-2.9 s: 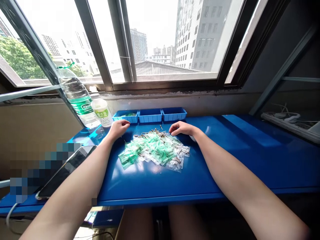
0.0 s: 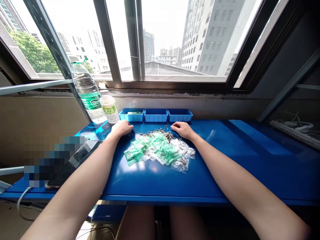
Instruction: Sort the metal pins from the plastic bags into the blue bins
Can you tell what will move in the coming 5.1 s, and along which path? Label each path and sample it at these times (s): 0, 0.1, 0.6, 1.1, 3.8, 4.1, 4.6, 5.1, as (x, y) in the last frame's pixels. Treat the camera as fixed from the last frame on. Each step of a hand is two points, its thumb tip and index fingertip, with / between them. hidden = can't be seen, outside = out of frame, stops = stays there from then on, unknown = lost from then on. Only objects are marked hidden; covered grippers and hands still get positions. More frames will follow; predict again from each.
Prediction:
metal pin: hidden hidden hidden hidden hidden hidden (169, 130) (190, 115)
left hand: (132, 127)/(130, 131) (133, 128)/(131, 132) (138, 131)/(134, 134) (139, 130)/(136, 134) (141, 127)/(140, 130) stops
right hand: (171, 127)/(172, 129) (171, 127)/(172, 129) (171, 127)/(172, 129) (176, 132)/(172, 131) (184, 116)/(184, 121) (173, 128)/(170, 127) (171, 130)/(170, 130) (190, 113)/(189, 117)

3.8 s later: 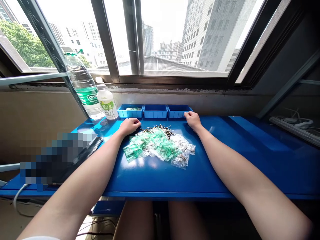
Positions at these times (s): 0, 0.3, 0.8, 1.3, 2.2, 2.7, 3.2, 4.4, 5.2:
metal pin: hidden hidden (169, 126) (190, 111) hidden hidden hidden hidden hidden
metal pin: hidden hidden hidden hidden hidden hidden hidden (175, 121) (190, 112)
right hand: (184, 112)/(184, 117) (173, 125)/(169, 123) (170, 126)/(169, 127) (190, 109)/(189, 113) (172, 123)/(170, 124) (166, 125)/(164, 126) (174, 124)/(173, 125) (179, 120)/(178, 121) (190, 112)/(189, 114)

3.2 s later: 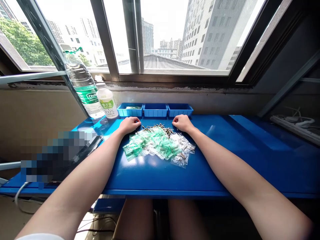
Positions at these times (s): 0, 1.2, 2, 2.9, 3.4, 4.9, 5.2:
metal pin: hidden (175, 120) (190, 111) hidden hidden hidden hidden
metal pin: hidden hidden hidden (169, 127) (176, 111) (190, 107) (190, 105)
right hand: (174, 123)/(173, 124) (179, 119)/(178, 120) (191, 110)/(189, 113) (170, 129)/(170, 129) (177, 112)/(179, 115) (190, 109)/(190, 109) (191, 108)/(191, 108)

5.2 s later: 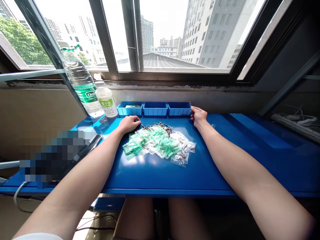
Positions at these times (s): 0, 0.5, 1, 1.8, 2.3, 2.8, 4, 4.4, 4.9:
metal pin: hidden hidden hidden hidden hidden hidden (167, 123) (177, 116) (189, 108)
right hand: (191, 107)/(191, 107) (191, 107)/(191, 108) (192, 107)/(193, 108) (201, 105)/(195, 109) (174, 121)/(172, 120) (168, 127)/(168, 128) (168, 123)/(168, 123) (199, 106)/(195, 108) (190, 107)/(190, 112)

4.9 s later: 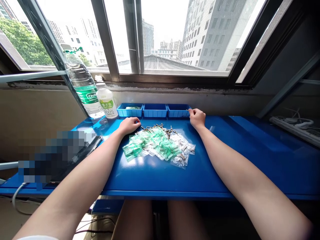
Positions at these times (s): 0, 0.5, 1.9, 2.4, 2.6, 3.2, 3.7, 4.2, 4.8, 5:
metal pin: hidden hidden hidden hidden hidden hidden (169, 119) (176, 109) hidden hidden
right hand: (189, 109)/(189, 114) (176, 115)/(179, 118) (187, 110)/(187, 112) (174, 126)/(168, 126) (173, 128)/(169, 127) (174, 127)/(171, 123) (170, 121)/(174, 123) (178, 109)/(179, 116) (180, 105)/(177, 113) (179, 106)/(177, 114)

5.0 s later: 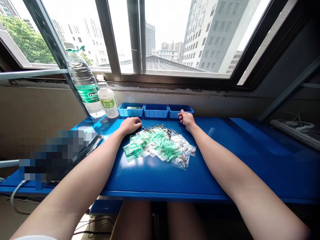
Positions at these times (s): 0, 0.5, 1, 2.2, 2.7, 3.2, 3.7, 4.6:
metal pin: hidden hidden (172, 129) (178, 111) hidden hidden hidden hidden
right hand: (180, 107)/(178, 115) (171, 127)/(170, 126) (173, 131)/(173, 130) (180, 110)/(181, 115) (179, 110)/(179, 115) (172, 114)/(174, 119) (168, 128)/(168, 127) (173, 121)/(170, 118)

